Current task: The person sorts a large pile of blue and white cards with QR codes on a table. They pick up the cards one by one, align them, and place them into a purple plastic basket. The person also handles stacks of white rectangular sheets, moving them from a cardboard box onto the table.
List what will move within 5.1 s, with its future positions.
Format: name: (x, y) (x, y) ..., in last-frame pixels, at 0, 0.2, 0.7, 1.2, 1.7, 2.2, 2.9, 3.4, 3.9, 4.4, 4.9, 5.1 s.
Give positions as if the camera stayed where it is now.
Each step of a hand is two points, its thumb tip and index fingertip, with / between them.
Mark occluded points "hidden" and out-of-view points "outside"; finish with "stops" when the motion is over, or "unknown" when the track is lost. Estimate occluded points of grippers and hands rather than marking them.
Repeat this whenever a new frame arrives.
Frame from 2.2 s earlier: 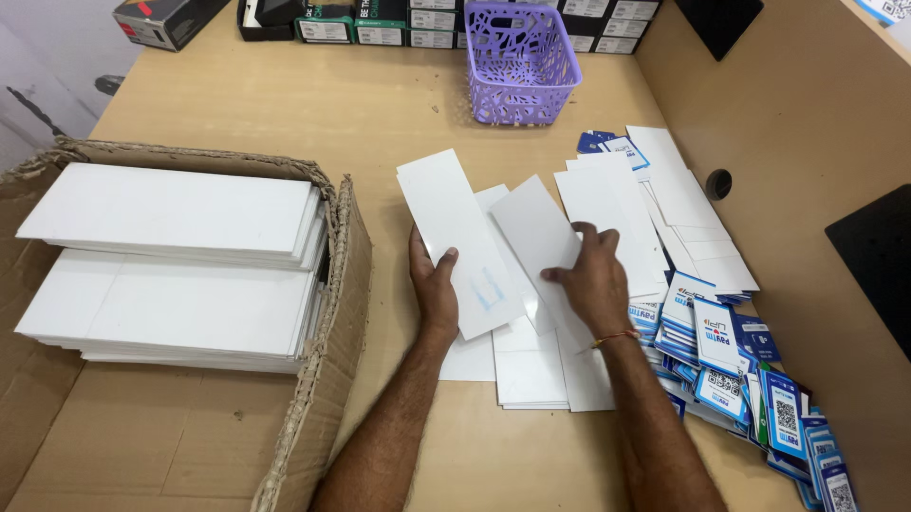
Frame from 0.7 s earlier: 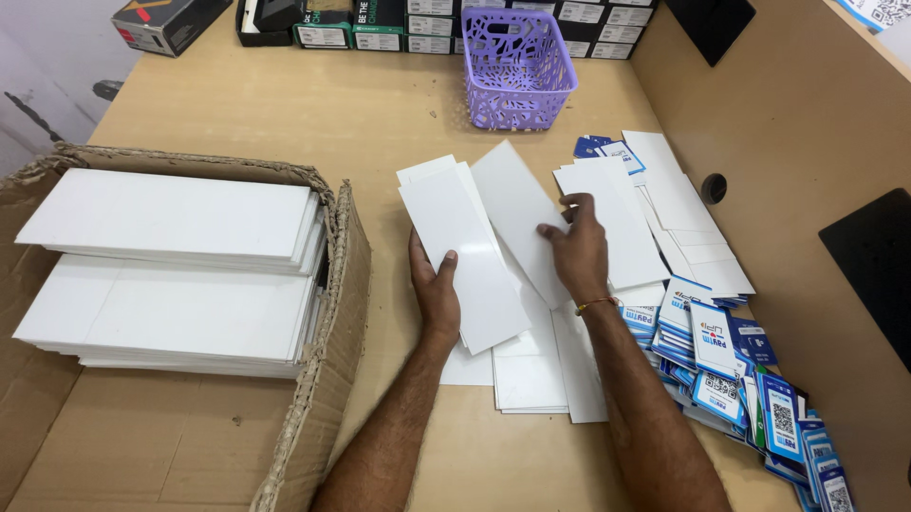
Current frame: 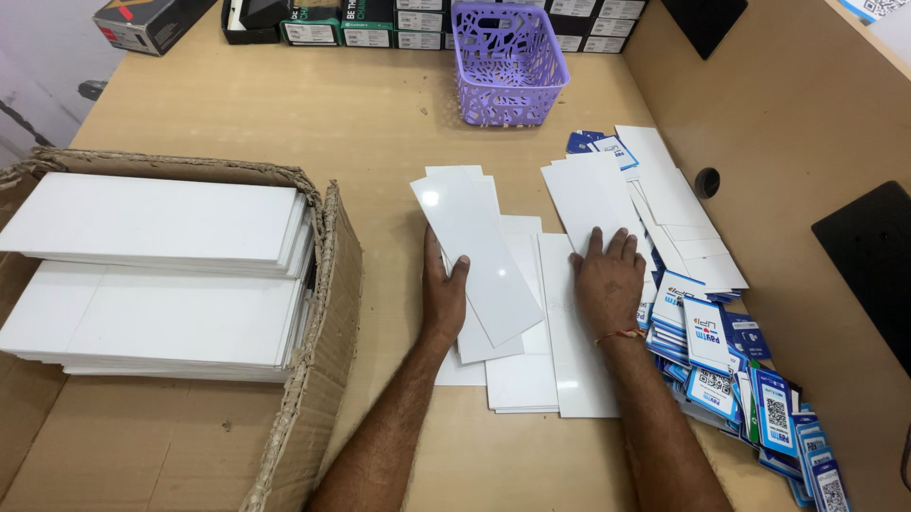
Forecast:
stack of white sheets: (477, 262) (474, 261) (476, 261) (477, 258) (477, 261) (479, 258) (470, 257) (471, 259) (464, 259) (463, 258) (462, 256) (467, 241)
left hand: (464, 259)/(434, 220) (458, 259)/(422, 222) (460, 252)/(430, 216) (456, 252)/(426, 218) (461, 252)/(425, 217) (461, 250)/(429, 216) (458, 252)/(418, 218) (460, 253)/(422, 220) (455, 251)/(418, 221) (455, 249)/(410, 222) (458, 248)/(421, 216) (458, 243)/(429, 208)
right hand: (575, 255)/(601, 229) (573, 266)/(575, 234) (531, 271)/(535, 251) (580, 256)/(585, 225) (546, 266)/(565, 239) (593, 255)/(598, 214) (535, 280)/(562, 241) (566, 262)/(567, 229) (523, 272)/(538, 260) (558, 261)/(566, 237) (496, 274)/(513, 237) (484, 289)/(505, 246)

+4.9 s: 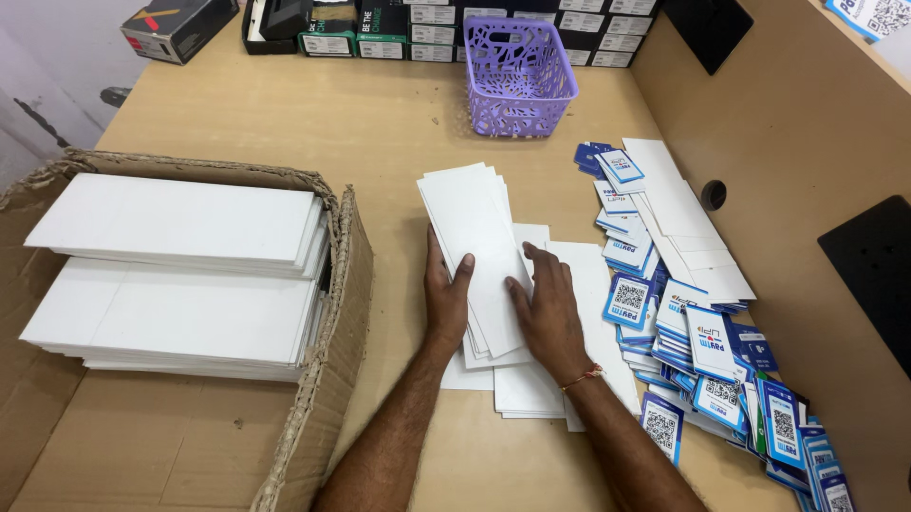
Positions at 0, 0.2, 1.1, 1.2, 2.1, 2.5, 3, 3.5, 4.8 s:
stack of white sheets: (477, 263) (482, 249) (560, 248) (577, 237) (336, 250) (197, 324) (215, 320) (161, 302) (161, 302)
left hand: (472, 254)/(435, 221) (473, 250)/(444, 214) (610, 254)/(557, 179) (623, 252)/(592, 169) (229, 270)/(158, 141) (53, 391)/(89, 354) (116, 362)/(119, 320) (427, 311)/(422, 283) (444, 255)/(422, 230)
right hand: (510, 281)/(527, 245) (496, 296)/(519, 253) (513, 312)/(529, 285) (519, 309)/(539, 280) (384, 365)/(389, 266) (226, 404)/(226, 329) (225, 378)/(242, 349) (493, 343)/(544, 298) (495, 284)/(499, 264)

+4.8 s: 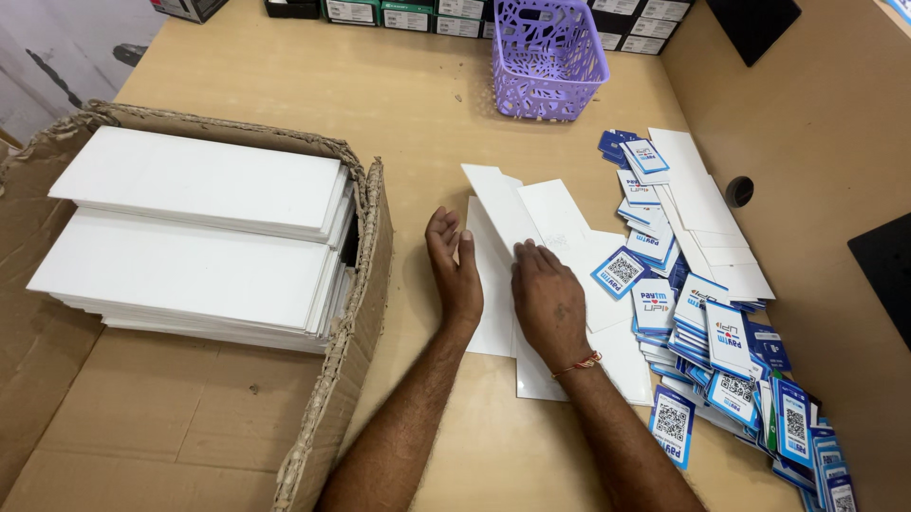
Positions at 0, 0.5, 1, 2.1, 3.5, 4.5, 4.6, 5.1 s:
stack of white sheets: (510, 220) (464, 226) (464, 224) (457, 222) (436, 216) (435, 212) (436, 214) (497, 235)
blue and white QR card: (618, 272) (618, 263) (709, 242) stops
white rectangular sheet: (491, 306) (491, 306) (491, 306) (491, 306) (491, 306) (509, 156) (547, 72) (506, 207)
left hand: (465, 236)/(443, 211) (473, 235)/(454, 219) (472, 237)/(454, 218) (458, 233)/(445, 213) (429, 223)/(416, 207) (429, 218)/(415, 204) (430, 218)/(419, 205) (486, 233)/(478, 210)
right hand: (517, 266)/(521, 247) (590, 282)/(601, 254) (636, 255)/(647, 243) (518, 273)/(550, 235) (526, 262)/(530, 231) (531, 150)/(551, 92) (599, 62)/(619, 7) (494, 162)/(501, 129)

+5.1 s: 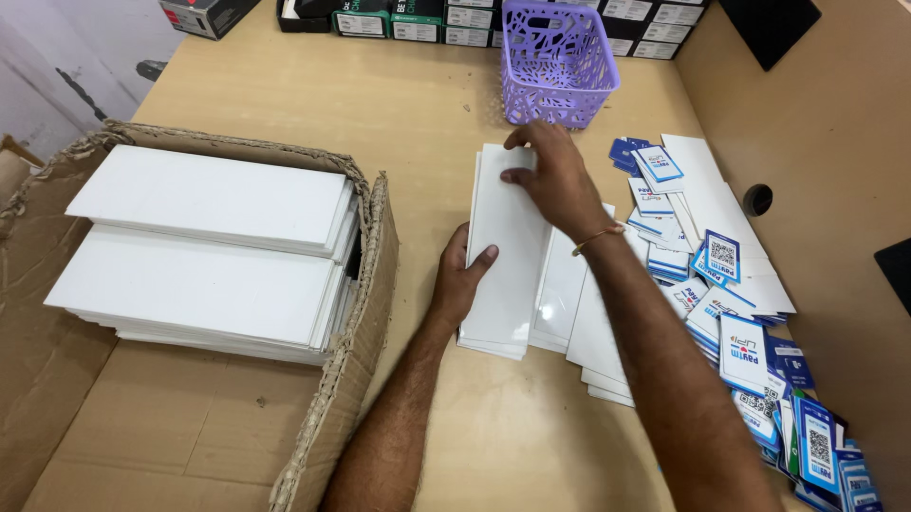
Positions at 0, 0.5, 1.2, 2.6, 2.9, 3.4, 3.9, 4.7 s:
stack of white sheets: (507, 249) (494, 247) (503, 255) (495, 250) (471, 242) (464, 238) (486, 242) (466, 241)
left hand: (495, 246)/(488, 223) (482, 238)/(476, 220) (492, 246)/(484, 225) (487, 235)/(485, 222) (463, 234)/(453, 223) (452, 230)/(439, 218) (473, 228)/(470, 223) (454, 231)/(446, 220)
right hand: (504, 176)/(511, 143) (562, 285)/(587, 247) (541, 263)/(546, 240) (570, 241)/(576, 211) (535, 277)/(572, 272) (534, 264)/(547, 224) (534, 245)/(552, 198) (537, 268)/(572, 241)

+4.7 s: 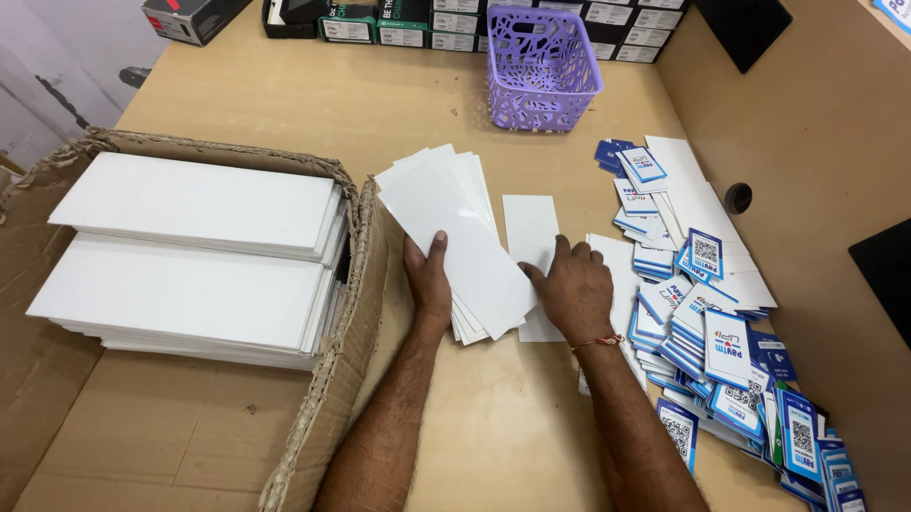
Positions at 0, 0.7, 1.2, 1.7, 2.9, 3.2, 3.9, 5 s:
stack of white sheets: (454, 243) (454, 245) (474, 247) (527, 249) (417, 230) (120, 340) (153, 320) (194, 294)
white rectangular sheet: (612, 306) (612, 306) (612, 306) (612, 306) (612, 306) (612, 306) (612, 306) (501, 312)
left hand: (443, 234)/(435, 223) (435, 234)/(424, 221) (460, 232)/(459, 218) (523, 257)/(463, 197) (459, 140)/(416, 66) (48, 329)/(71, 281) (66, 362)/(89, 261) (505, 287)/(479, 251)
right hand: (525, 269)/(559, 242) (554, 261)/(569, 221) (497, 276)/(521, 234) (518, 301)/(548, 262) (479, 353)/(483, 274) (322, 383)/(315, 295) (286, 331)/(307, 301) (517, 329)/(559, 301)

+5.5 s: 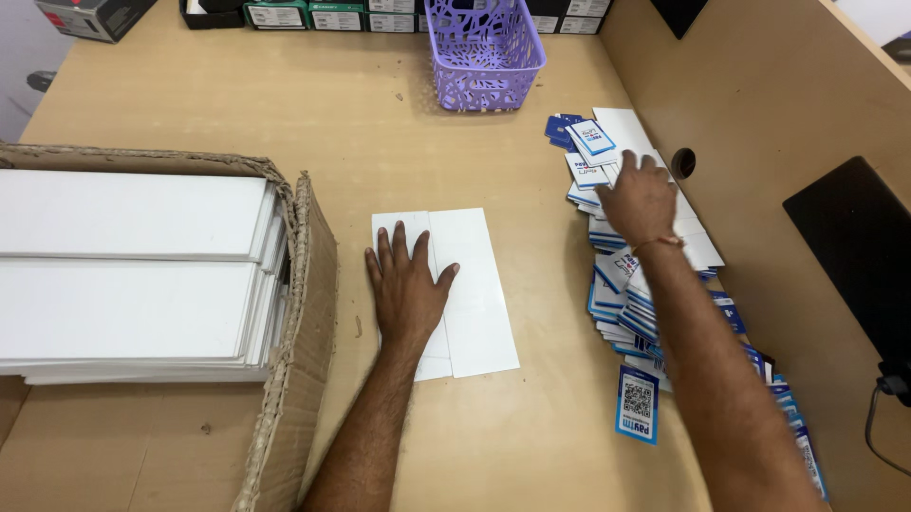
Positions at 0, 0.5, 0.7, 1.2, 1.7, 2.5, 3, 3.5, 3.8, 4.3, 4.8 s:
small bunch of white sheets: (655, 185) (639, 146) (670, 111) (508, 212) (465, 245) (472, 258) (451, 278) (460, 301) (472, 307) (439, 286) (425, 282)
left hand: (455, 267)/(420, 237) (455, 262)/(420, 231) (453, 262)/(419, 230) (444, 255)/(419, 227) (461, 250)/(437, 218) (451, 270)/(430, 222) (450, 265)/(420, 232) (435, 287)/(406, 250) (437, 289)/(406, 246) (423, 269)/(403, 235) (421, 263)/(399, 229)
right hand: (597, 191)/(628, 157) (655, 182)/(663, 170) (687, 150)/(699, 140) (521, 202)/(517, 174) (521, 219)/(532, 229) (481, 276)/(508, 215) (489, 281)/(507, 244) (496, 318)/(532, 259) (543, 279)/(570, 245) (491, 291)/(525, 251) (498, 300)/(537, 242)

